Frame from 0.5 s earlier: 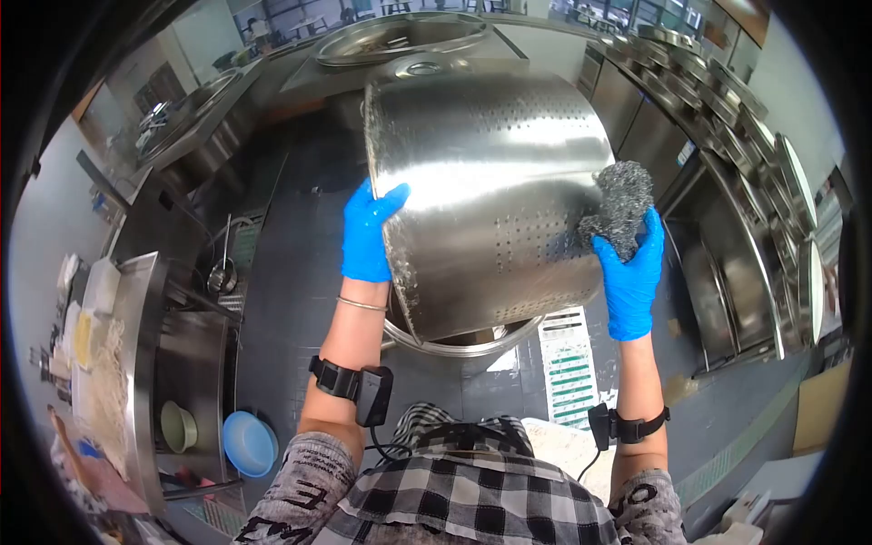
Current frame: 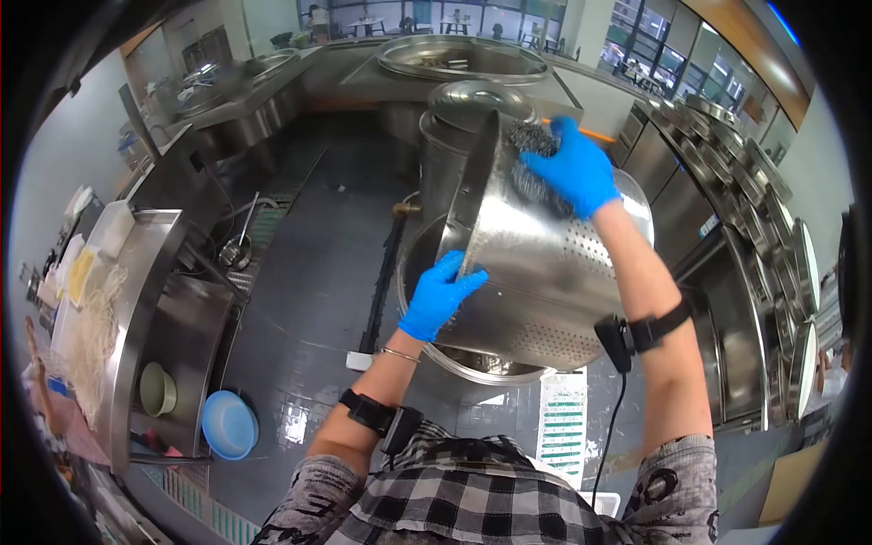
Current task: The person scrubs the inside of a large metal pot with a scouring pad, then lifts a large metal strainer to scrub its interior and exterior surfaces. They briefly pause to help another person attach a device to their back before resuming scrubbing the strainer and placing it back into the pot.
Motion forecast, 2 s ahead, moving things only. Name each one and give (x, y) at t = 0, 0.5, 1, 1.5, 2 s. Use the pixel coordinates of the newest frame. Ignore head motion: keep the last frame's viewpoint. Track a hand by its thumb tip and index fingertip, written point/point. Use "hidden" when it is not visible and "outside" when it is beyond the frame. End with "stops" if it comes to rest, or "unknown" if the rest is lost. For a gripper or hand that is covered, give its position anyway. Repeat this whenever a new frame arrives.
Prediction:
large perforated metal strainer: (545, 252) (522, 244) (498, 235) (508, 243) (518, 243)
steel wool scouring pad: (535, 161) (481, 271) (519, 232) (554, 196) (583, 164)
left hand: (481, 277)/(477, 255) (455, 311)/(456, 318) (491, 311)/(491, 302) (506, 350)/(507, 347) (500, 364)/(495, 355)
right hand: (531, 153)/(555, 146) (483, 275)/(475, 233) (446, 272)/(420, 235) (460, 184)/(444, 161) (577, 182)/(572, 153)

